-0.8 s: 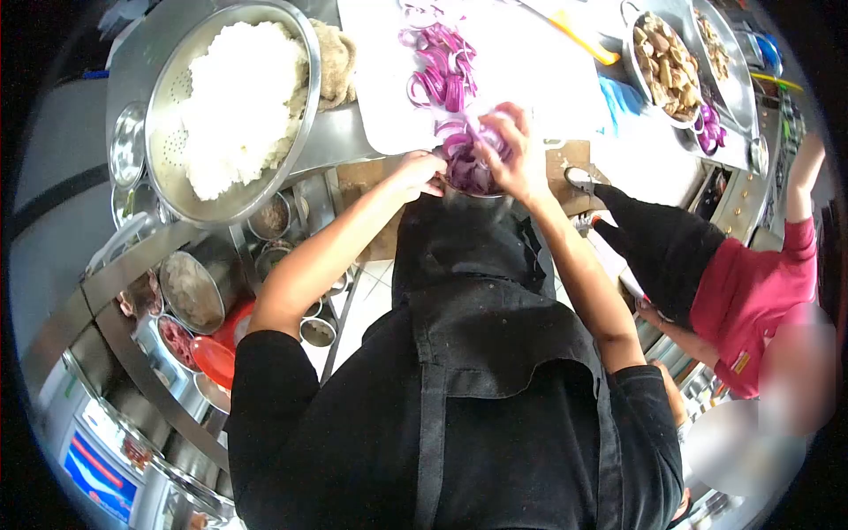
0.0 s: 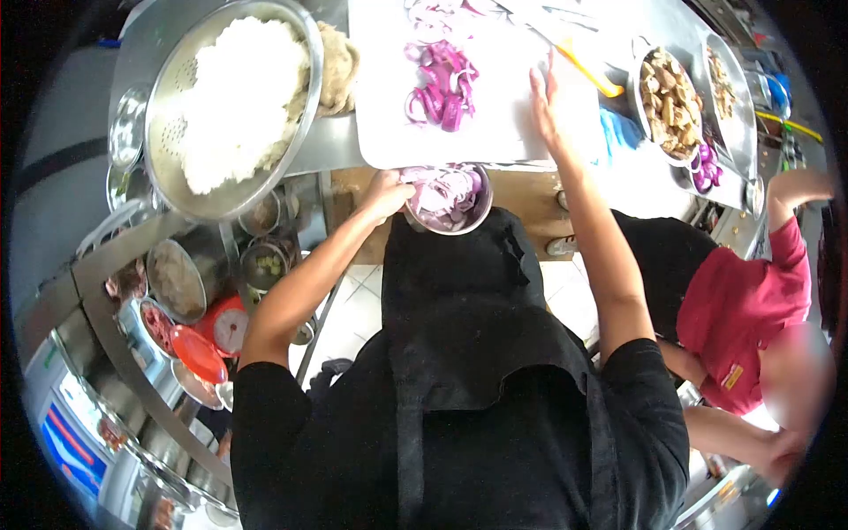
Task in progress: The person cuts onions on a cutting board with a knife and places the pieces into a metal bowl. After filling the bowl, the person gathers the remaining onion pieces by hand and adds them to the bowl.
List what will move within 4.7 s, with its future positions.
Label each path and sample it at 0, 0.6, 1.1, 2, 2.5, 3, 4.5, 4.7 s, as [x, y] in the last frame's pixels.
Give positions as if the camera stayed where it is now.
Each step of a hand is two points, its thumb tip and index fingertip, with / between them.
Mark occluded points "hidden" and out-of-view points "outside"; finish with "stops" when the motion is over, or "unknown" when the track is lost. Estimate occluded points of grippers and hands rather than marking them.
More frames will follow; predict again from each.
small metal bowl: [448, 197] [449, 192] [440, 195] [410, 198] [401, 208] [416, 209] [417, 218] [418, 218]
yellow-handled knife: [563, 50] [563, 50] [563, 50] [563, 50] [539, 30] [518, 42] outside outside
pile of dark purple onion slices: [443, 85] [437, 93] [433, 97] [416, 187] [405, 206] [418, 205] [419, 216] [419, 215]
pile of pale red onion slices: [444, 13] [444, 13] [444, 13] [444, 13] [444, 13] [444, 13] [423, 55] [420, 69]
left hand: [411, 191]/[417, 180] [412, 191]/[416, 190] [402, 195]/[408, 193] [376, 195]/[381, 194] [365, 215]/[369, 210] [380, 216]/[383, 213] [387, 225]/[384, 227] [386, 224]/[384, 226]
right hand: [521, 79]/[542, 64] [459, 102]/[461, 92] [442, 125]/[445, 83] [398, 138]/[393, 106] [516, 19]/outside [564, 74]/[535, 43] [401, 43]/[397, 21] [427, 61]/[418, 38]

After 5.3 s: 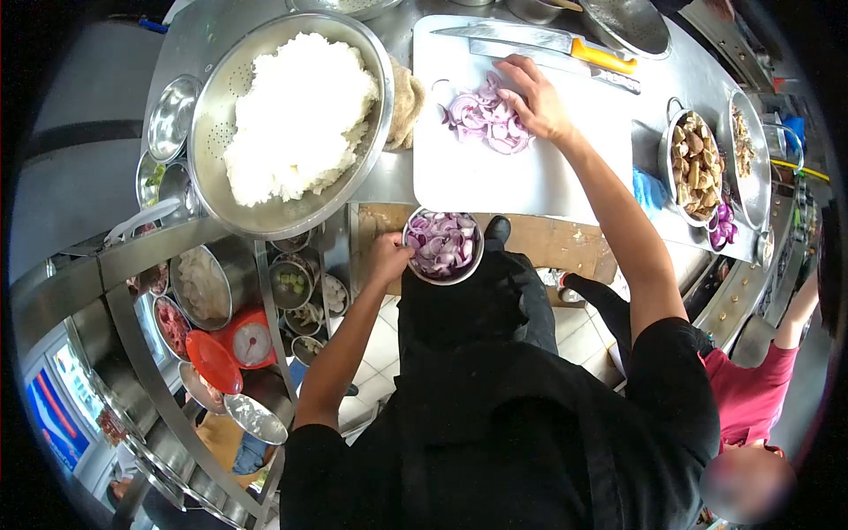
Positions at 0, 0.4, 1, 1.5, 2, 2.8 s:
small metal bowl: [443, 245] [456, 239] [476, 243] [463, 239] [461, 238] [455, 239]
pile of pale red onion slices: [488, 117] [484, 118] [473, 229] [466, 231] [464, 232] [458, 231]
left hand: [410, 249]/[410, 247] [424, 238]/[422, 242] [446, 237]/[444, 240] [427, 239]/[428, 238] [427, 238]/[430, 236] [421, 235]/[424, 234]
right hand: [501, 91]/[498, 63] [488, 116]/[482, 83] [484, 246]/[482, 225] [457, 123]/[445, 85] [466, 241]/[460, 216] [435, 189]/[426, 163]

